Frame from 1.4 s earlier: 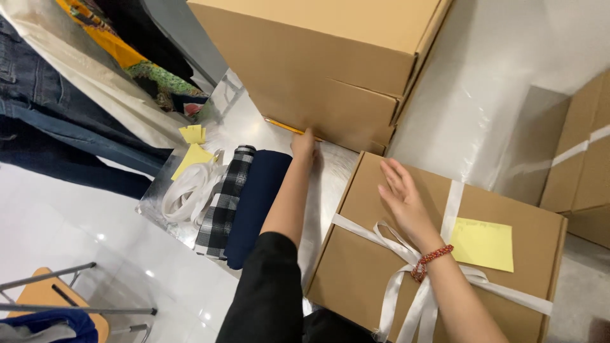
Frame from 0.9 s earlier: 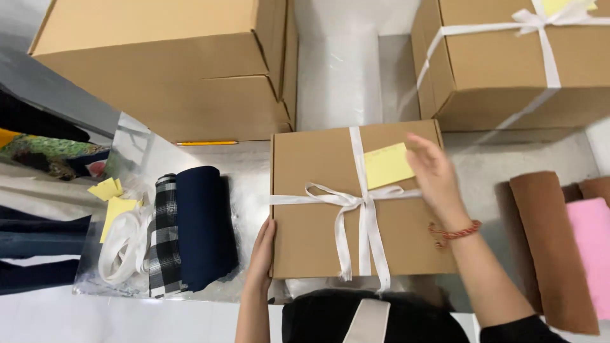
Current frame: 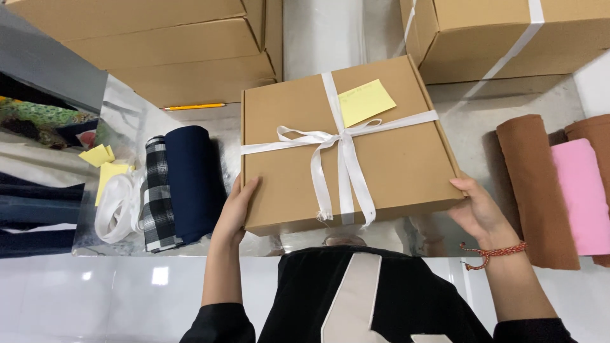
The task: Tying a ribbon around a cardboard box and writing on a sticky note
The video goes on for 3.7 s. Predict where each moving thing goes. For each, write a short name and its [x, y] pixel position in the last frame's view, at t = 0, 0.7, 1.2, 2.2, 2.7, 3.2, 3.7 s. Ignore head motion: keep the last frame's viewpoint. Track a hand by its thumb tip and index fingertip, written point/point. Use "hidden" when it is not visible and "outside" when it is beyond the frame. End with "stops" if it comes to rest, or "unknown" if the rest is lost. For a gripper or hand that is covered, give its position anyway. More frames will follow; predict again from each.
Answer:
ribbon-tied cardboard box with yellow note: [343, 148] [448, 43] outside outside outside stops
clear plastic bag: [327, 36] [327, 36] [327, 36] [327, 36] [327, 36] [328, 45] [340, 54]
left hand: [256, 179]/[257, 169] [317, 124]/[304, 74] outside [477, 41]/outside [384, 120]/[377, 84] [333, 147]/[325, 128] [319, 138]/[314, 129]
right hand: [452, 182]/[436, 167] outside outside [578, 25]/outside [453, 95]/[454, 83] [367, 92]/[374, 86] [386, 101]/[388, 102]

